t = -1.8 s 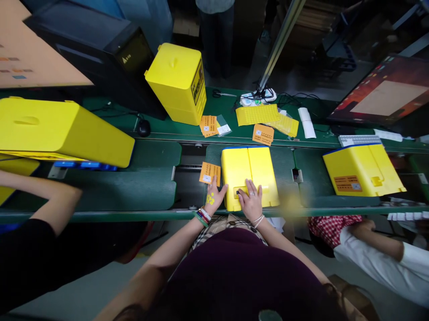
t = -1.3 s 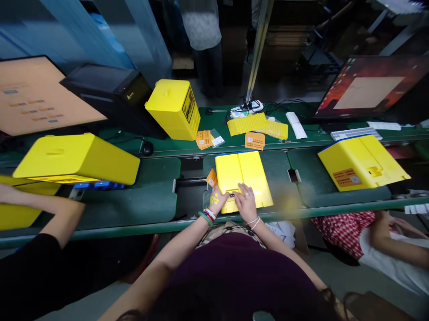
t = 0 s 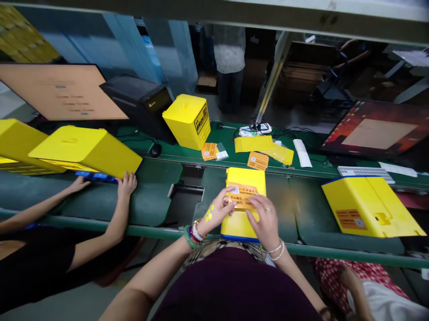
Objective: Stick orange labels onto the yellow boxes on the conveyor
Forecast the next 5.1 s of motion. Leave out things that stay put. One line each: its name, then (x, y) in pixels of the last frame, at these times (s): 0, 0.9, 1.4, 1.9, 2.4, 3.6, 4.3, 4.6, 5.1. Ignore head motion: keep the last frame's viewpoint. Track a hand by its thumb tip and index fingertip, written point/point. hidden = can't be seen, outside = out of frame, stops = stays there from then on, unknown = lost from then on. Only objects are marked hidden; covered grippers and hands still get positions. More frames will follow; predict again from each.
orange label with QR code: (242, 196) (232, 200) (240, 205) (277, 194) (226, 197) (247, 182) stops
white label backing paper: hidden hidden (230, 205) (204, 219) hidden hidden hidden hidden hidden
left hand: (235, 202)/(234, 189) (236, 209)/(238, 211) (218, 208)/(219, 209) (194, 220)/(192, 222) (213, 199)/(225, 194) (234, 179)/(234, 184) stops
right hand: (252, 211)/(249, 203) (240, 214)/(237, 208) (252, 210)/(249, 211) (284, 203)/(283, 202) (230, 215)/(228, 207) (261, 187)/(261, 190) stops

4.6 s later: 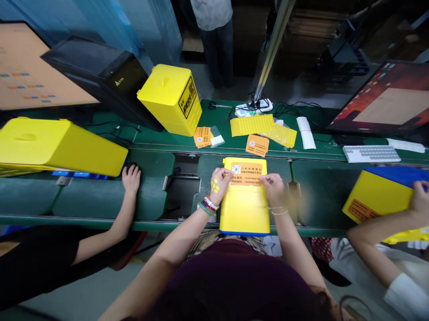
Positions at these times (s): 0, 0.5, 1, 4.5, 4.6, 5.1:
orange label with QR code: hidden hidden hidden (254, 143) (255, 137) (237, 168)
left hand: (232, 172)/(231, 178) (232, 173)/(231, 177) (243, 183)/(239, 168) unknown
right hand: (262, 178)/(261, 180) (262, 178)/(261, 180) (265, 180)/(268, 188) (262, 144)/(260, 144) (262, 139)/(261, 140) (255, 175)/(248, 175)

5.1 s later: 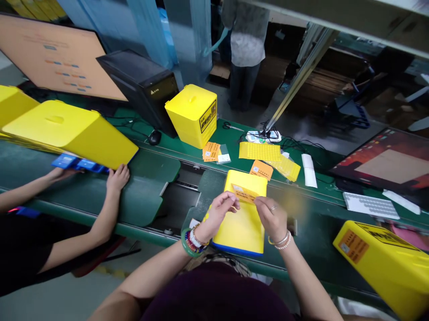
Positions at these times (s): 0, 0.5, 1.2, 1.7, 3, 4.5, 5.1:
orange label with QR code: (245, 193) (235, 209) (249, 209) (247, 215) (249, 189) stops
left hand: (237, 198)/(237, 204) (236, 218)/(237, 221) (182, 230)/(182, 232) (193, 223)/(196, 217) (236, 185)/(234, 190) (235, 184)/(233, 190) (260, 203)/(259, 187)
right hand: (261, 205)/(253, 203) (242, 222)/(240, 219) (267, 213)/(268, 213) (253, 221)/(251, 221) (263, 196)/(263, 198) (262, 193)/(262, 195) (268, 197)/(268, 203)

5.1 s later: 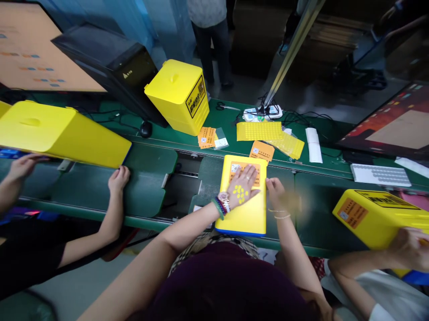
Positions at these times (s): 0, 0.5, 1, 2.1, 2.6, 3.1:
yellow box with blue base: (242, 196) (241, 195) (246, 186) (261, 188) stops
white label backing paper: (201, 223) (201, 223) (201, 223) (228, 245) hidden hidden
white label backing paper: (198, 210) (198, 210) (198, 210) (229, 245) hidden hidden
left hand: (258, 187)/(257, 171) (219, 170)/(219, 169) (219, 188)/(234, 190) (225, 239)/(227, 236) (221, 223)/(220, 219) (218, 225)/(219, 223)
right hand: (267, 179)/(267, 186) (257, 173)/(255, 177) unknown

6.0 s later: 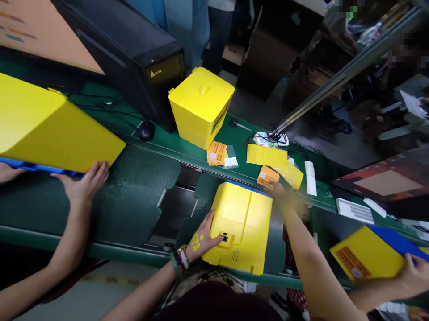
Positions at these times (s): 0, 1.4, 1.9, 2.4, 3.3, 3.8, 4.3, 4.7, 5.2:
yellow box with blue base: (240, 227) (240, 226) (240, 226) (239, 229) (237, 243) (237, 243) (242, 230) stops
orange label with QR code: (268, 177) (268, 177) (268, 177) (268, 177) (212, 204) (205, 207) (209, 244) (213, 246) (213, 247)
left hand: (222, 237)/(215, 209) (222, 235)/(215, 210) (222, 235)/(216, 210) (221, 232)/(215, 209) (221, 230)/(224, 224) (202, 227)/(207, 223) (214, 257)/(213, 258) (218, 261)/(216, 262) (219, 261)/(216, 262)
right hand: (268, 189)/(269, 183) (265, 187)/(263, 183) (267, 188)/(262, 184) (268, 182)/(266, 180) (210, 257)/(206, 248) (218, 257)/(222, 255) (239, 245)/(236, 244) (239, 245)/(238, 247) (241, 248)/(239, 245)

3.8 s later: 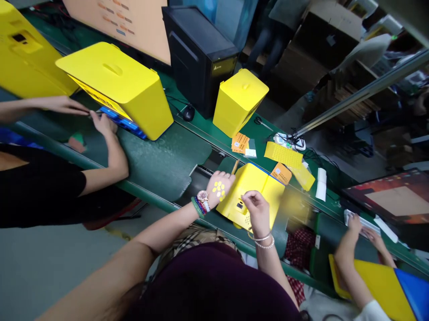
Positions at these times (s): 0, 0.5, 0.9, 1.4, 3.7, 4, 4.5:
yellow box with blue base: (253, 198) (255, 200) (256, 201) (256, 200) (269, 213) (272, 215) (283, 218)
orange label with QR code: (235, 168) (229, 201) (231, 204) (231, 204) (295, 200) (284, 185) (270, 211)
left hand: (229, 183)/(232, 183) (231, 213)/(228, 215) (233, 217)/(230, 219) (234, 217)/(230, 219) (274, 197)/(278, 199) (264, 195)/(269, 193) (266, 217)/(267, 203)
right hand: (243, 196)/(245, 199) (251, 210)/(248, 211) (251, 212)/(249, 214) (253, 213)/(250, 213) (302, 223)/(300, 214) (282, 222)/(288, 215) (270, 221)/(267, 216)

